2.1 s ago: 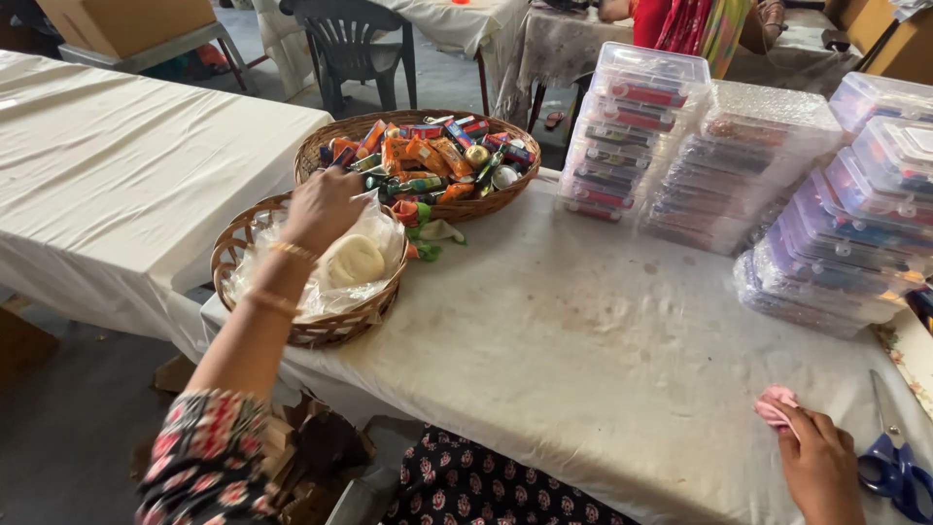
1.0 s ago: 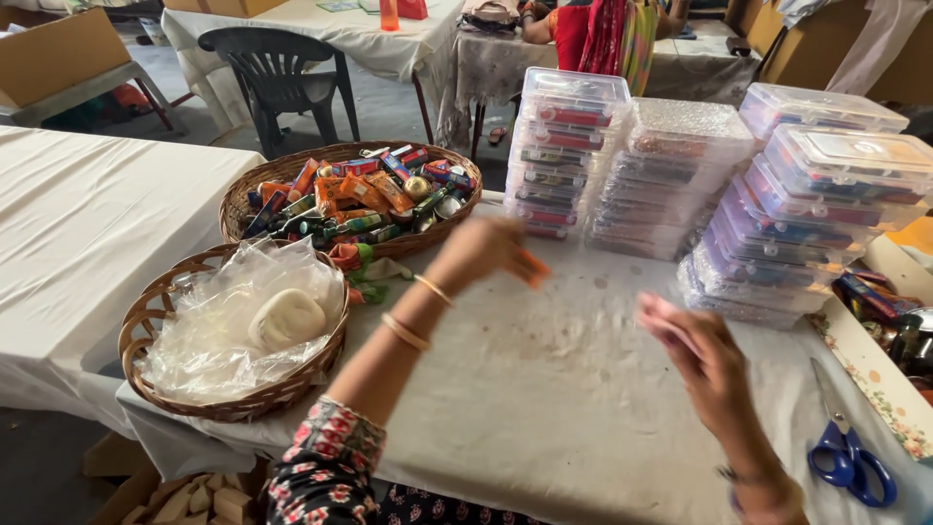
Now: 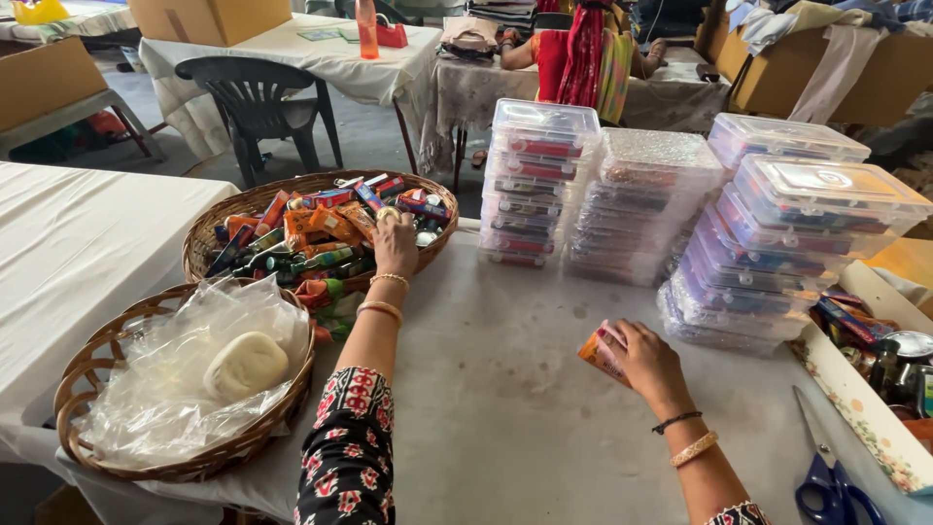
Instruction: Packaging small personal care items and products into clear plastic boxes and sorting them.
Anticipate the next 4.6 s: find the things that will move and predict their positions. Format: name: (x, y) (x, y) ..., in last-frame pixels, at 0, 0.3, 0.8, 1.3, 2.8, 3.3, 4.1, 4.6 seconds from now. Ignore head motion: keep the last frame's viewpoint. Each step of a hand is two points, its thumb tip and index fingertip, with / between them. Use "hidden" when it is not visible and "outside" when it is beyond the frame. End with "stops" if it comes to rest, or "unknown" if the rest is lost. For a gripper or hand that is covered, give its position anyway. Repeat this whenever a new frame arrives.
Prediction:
pink cloth: (612, 338) (628, 313) (579, 369) (619, 341) (607, 354) (625, 333) (619, 333) (617, 320)
small orange tube: (601, 354) (606, 374) stops
small dark green bottle: hidden hidden (556, 347) (548, 372) stops
small round gold-lidded jar: (388, 216) (388, 216) (388, 216) (388, 216) (595, 337) (548, 341) stops
small red and blue toothpaste carton: hidden hidden hidden hidden hidden hidden (419, 198) (555, 313)
left hand: (406, 230)/(406, 222) (453, 238)/(455, 238) (567, 338)/(564, 336) (528, 329)/(524, 325) (609, 360)/(611, 324) (554, 360)/(550, 330) (416, 214)/(420, 203) (539, 312)/(538, 306)
right hand: (600, 337)/(615, 335) (623, 310)/(623, 296) (565, 363)/(575, 338) (618, 328)/(619, 319) (609, 324)/(590, 329) (634, 313)/(614, 325) (633, 316)/(612, 315) (620, 329)/(618, 297)

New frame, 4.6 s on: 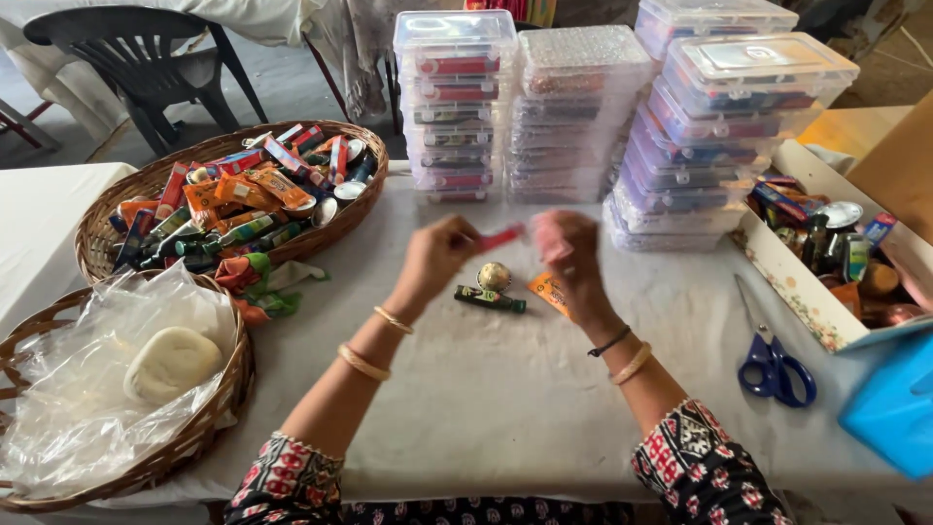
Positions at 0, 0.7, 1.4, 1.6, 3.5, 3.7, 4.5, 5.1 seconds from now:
pink cloth: (551, 238) (550, 260) (555, 253) (540, 267) (559, 267) stops
small red and blue toothpaste carton: (493, 241) (512, 264) (477, 259) (479, 259) (474, 254) (475, 253) (483, 251) (492, 248)
empty clear plastic box: hidden hidden hidden hidden hidden hidden outside (659, 299)
left hand: (476, 243)/(475, 237) (487, 261)/(482, 257) (470, 273)/(467, 259) (477, 277)/(472, 261) (471, 266)/(463, 255) (473, 267)/(464, 255) (481, 265)/(471, 252) (493, 262)/(482, 248)
right hand: (552, 246)/(548, 213) (547, 274)/(552, 254) (548, 261)/(559, 239) (543, 272)/(549, 244) unknown

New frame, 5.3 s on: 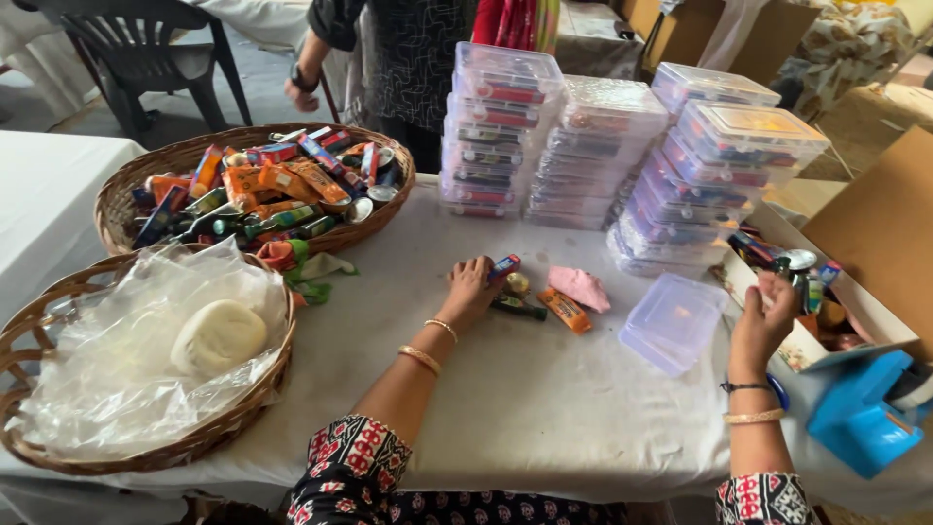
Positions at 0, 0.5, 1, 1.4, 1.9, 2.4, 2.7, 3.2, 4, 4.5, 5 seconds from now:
pink cloth: (579, 286) (576, 269) (594, 255) (601, 249) (336, 251) (251, 304) (263, 278) (244, 315) (544, 256) (584, 267) (555, 274)
small clear plastic bag: hidden hidden hidden hidden hidden (160, 291) (116, 291) (56, 295) (474, 236) (521, 229) (445, 275)
left hand: (504, 280)/(493, 265) (540, 261)/(538, 241) (264, 281)/(231, 256) (175, 311)/(154, 304) (153, 297)/(150, 297) (130, 296)/(126, 293) (63, 293)/(57, 302) (29, 314)/(29, 318) (424, 259)/(442, 223) (474, 252)/(476, 202) (409, 259)/(428, 243)
right hand: (745, 283)/(754, 276) (579, 272)/(577, 259) (604, 248)/(592, 240) (610, 239)/(598, 235) (315, 264)/(321, 252) (235, 350)/(222, 280) (240, 325)/(233, 264) (246, 352)/(203, 301) (539, 237)/(512, 240) (557, 273)/(558, 278) (550, 274)/(562, 255)

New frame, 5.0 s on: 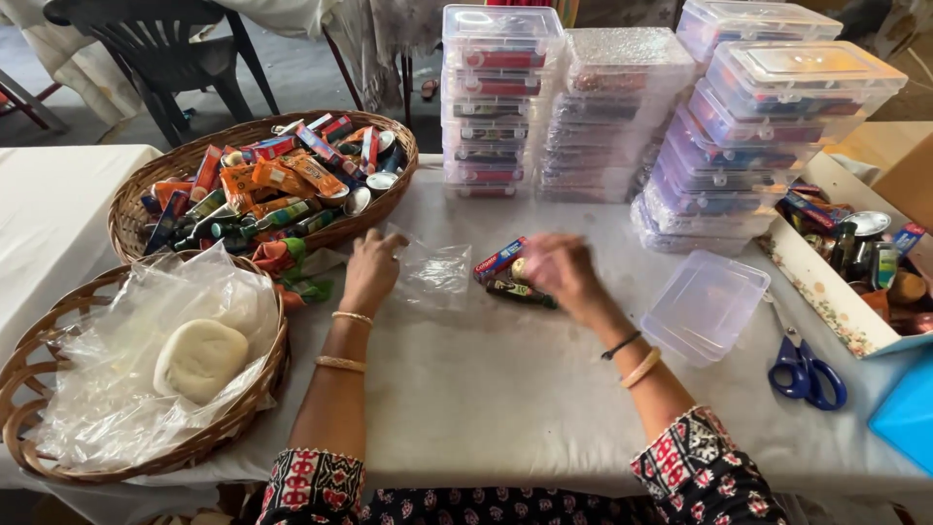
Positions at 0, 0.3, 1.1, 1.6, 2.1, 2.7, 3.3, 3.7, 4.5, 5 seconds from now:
pink cloth: (541, 268) (529, 295) (559, 272) (592, 284) stops
small dark green bottle: (520, 292) (520, 292) (520, 292) (520, 292) (545, 276) (554, 286) (569, 303) stops
small round gold-lidded jar: (520, 268) (520, 268) (520, 268) (520, 268) (541, 252) stops
small red and blue toothpaste carton: (500, 260) (500, 259) (499, 270) (503, 272) (503, 272) (518, 272) (511, 302) (478, 302) (474, 313) (472, 335)
small clear plastic bag: (432, 273) (398, 271) (398, 271) (400, 270) (448, 306) (439, 297) (449, 290) (465, 288) (472, 302) (470, 314)
left hand: (394, 258)/(413, 239) (472, 279)/(479, 254) (486, 289)/(478, 278) (456, 291)/(448, 269) (486, 292)/(483, 288) (482, 282)/(478, 277) (495, 277)/(489, 276) (458, 258)/(451, 249) (460, 269)/(454, 251) (452, 267)/(458, 257)
right hand: (538, 267)/(549, 245) (525, 305)/(522, 287) (568, 262)/(563, 252) (535, 282)/(538, 261) (547, 292)/(546, 262) (528, 291)/(535, 278) (514, 311)/(508, 291) (513, 304)/(509, 289) (506, 306)/(503, 293) (496, 329)/(482, 314)

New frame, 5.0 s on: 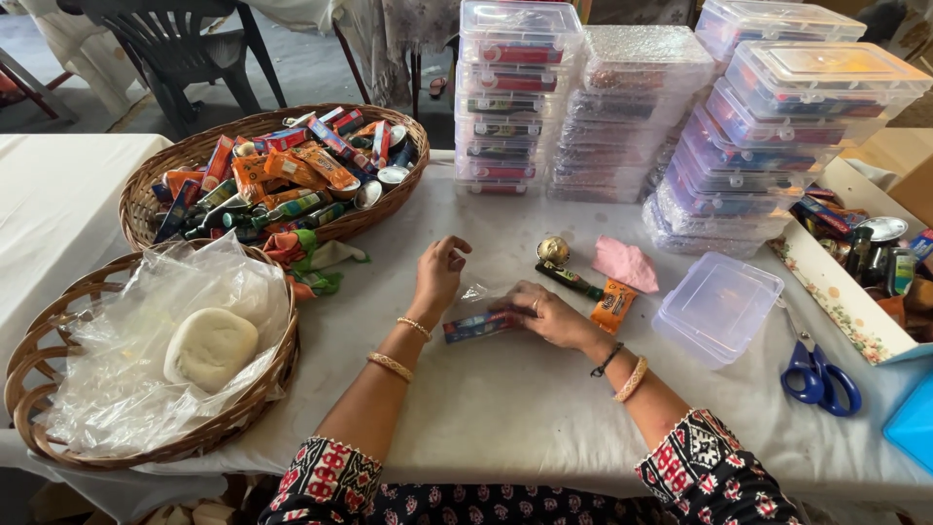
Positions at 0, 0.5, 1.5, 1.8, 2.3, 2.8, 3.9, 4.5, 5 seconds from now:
small dark green bottle: (569, 279) (569, 279) (566, 279) (568, 279) (516, 275) (530, 264) (586, 272) (604, 274) (602, 270)
small red and blue toothpaste carton: (480, 325) (482, 313) (482, 313) (482, 313) (474, 302) (493, 303) (493, 311) (515, 352) (502, 316)
small clear plastic bag: (478, 305) (487, 294) (492, 286) (490, 284) (480, 280) (493, 290) (496, 294) (533, 334) (504, 292)
left hand: (461, 260)/(466, 250) (468, 264)/(462, 261) (460, 254)/(457, 253) (461, 252)/(459, 253) (456, 255)/(458, 252) (473, 260)/(474, 257) (482, 254)/(471, 235) (501, 264)/(500, 263) (474, 269)/(486, 253)
right hand: (503, 320)/(490, 306) (526, 300)/(515, 287) (588, 299)/(581, 271) (587, 298)/(581, 270) (533, 292)/(526, 266) (555, 275)/(547, 255) (611, 252)/(614, 244) (629, 245)/(620, 242) (625, 239)/(619, 237)

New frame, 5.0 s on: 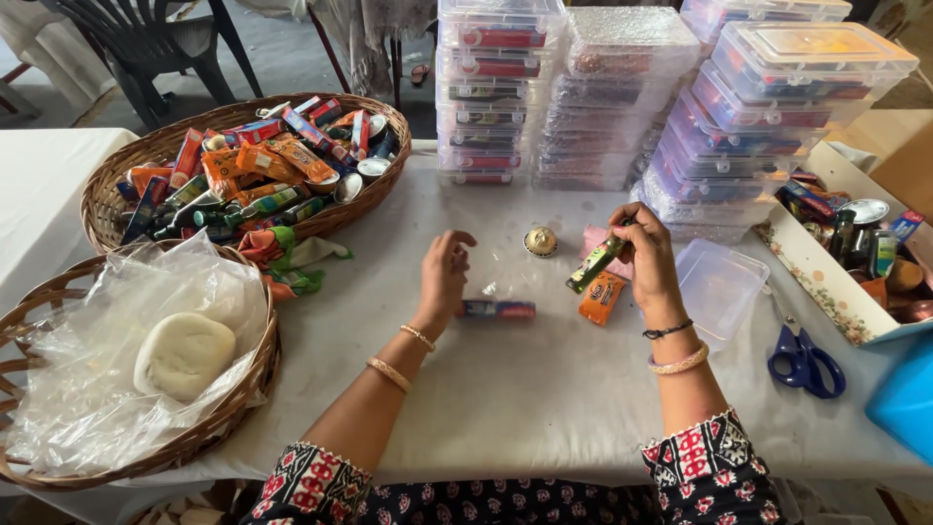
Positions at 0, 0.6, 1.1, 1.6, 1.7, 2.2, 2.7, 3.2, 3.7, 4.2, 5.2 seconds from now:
small orange tube: (601, 298) (601, 298) (601, 298) (601, 298) (601, 298) (601, 298) (596, 310) (538, 272) (500, 274) (479, 274) (484, 268)
small dark green bottle: (596, 261) (565, 256) (520, 259) (490, 278) (488, 279) (480, 286) stops
small round gold-lidded jar: (539, 241) (539, 241) (539, 241) (539, 241) (539, 241) (539, 241) (539, 241) (539, 241) (539, 241) (530, 245) (509, 265)
small red and blue toothpaste carton: (496, 309) (484, 292) (485, 290) (486, 293) stops
small clear plastic bag: (497, 286) (487, 271) stops
left hand: (465, 262)/(477, 246) (443, 253)/(453, 242) (445, 246)/(453, 243) (448, 248)/(452, 243) (448, 248)/(453, 243) (443, 248)/(448, 245) (447, 250)/(449, 244) (447, 249)/(449, 243) (446, 251)/(449, 243) (445, 248)/(447, 240) (468, 265)/(460, 241)
right hand: (618, 229)/(612, 226) (590, 235)/(604, 227) (561, 247)/(568, 240) (521, 280)/(508, 265) (518, 284)/(505, 265) (545, 277)/(540, 268) (571, 298)/(581, 280) (546, 259)/(549, 259) (530, 263)/(532, 254) (546, 240)/(524, 237) (513, 280)/(523, 252)

